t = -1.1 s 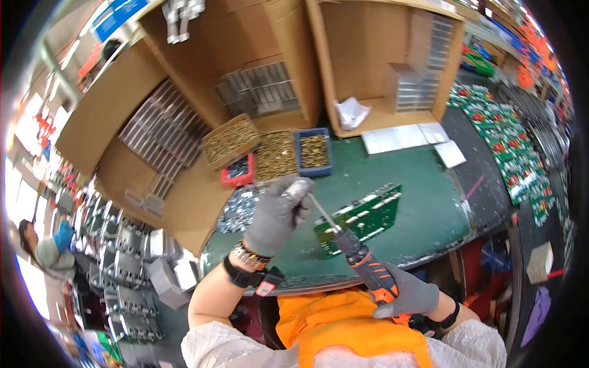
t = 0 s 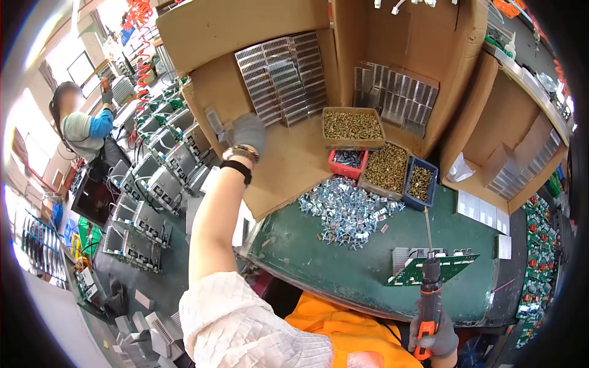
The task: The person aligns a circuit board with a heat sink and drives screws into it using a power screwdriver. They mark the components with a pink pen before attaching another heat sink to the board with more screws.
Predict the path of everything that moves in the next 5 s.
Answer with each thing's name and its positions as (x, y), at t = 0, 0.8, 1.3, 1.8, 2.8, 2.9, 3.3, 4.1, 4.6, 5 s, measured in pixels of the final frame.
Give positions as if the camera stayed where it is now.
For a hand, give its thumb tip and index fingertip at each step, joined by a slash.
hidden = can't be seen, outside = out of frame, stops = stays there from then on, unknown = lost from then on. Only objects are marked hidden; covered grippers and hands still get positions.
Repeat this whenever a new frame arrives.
orange and black power screwdriver: (429, 299) (429, 314) (439, 322) (436, 318) (420, 345) (420, 344) (422, 343) (417, 343) (417, 345) (425, 344)
small aluminum heat sink: hidden (275, 136) (286, 142) (281, 157) (412, 230) (411, 232) (413, 243) hidden hidden hidden
small aluminum heat sink: hidden (276, 144) (282, 153) (288, 162) (298, 155) stops
left hand: (259, 128)/(256, 127) (265, 145)/(265, 130) (283, 151)/(280, 151) (275, 155)/(275, 162) (419, 211)/(421, 212) (421, 213)/(422, 215) (427, 236)/(423, 237) (431, 262)/(422, 252) (433, 263)/(419, 255) (434, 262)/(417, 258)
right hand: (420, 343)/(422, 303) (414, 354)/(422, 319) (420, 360)/(430, 325) (417, 358)/(426, 323) outside/(414, 351) outside/(413, 349) outside/(411, 348) outside/(412, 350) outside/(412, 350) outside/(410, 361)

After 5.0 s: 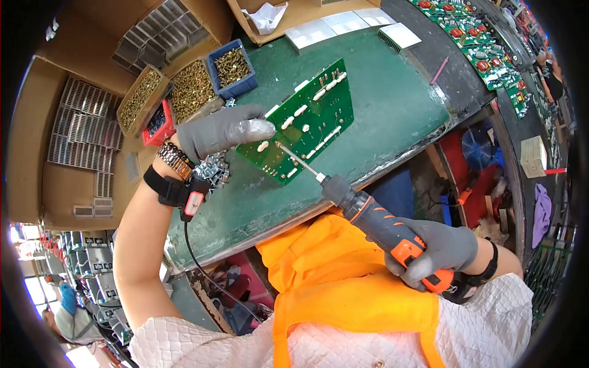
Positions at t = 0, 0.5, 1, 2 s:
orange and black power screwdriver: (375, 223) (369, 229) (365, 233) (378, 248)
left hand: (273, 128)/(266, 138) (272, 128)/(270, 136) (271, 128)/(269, 134) (270, 125)/(275, 127)
right hand: (409, 281)/(382, 253) (397, 290)/(385, 269) (383, 296)/(381, 277) (417, 315)/(379, 274)

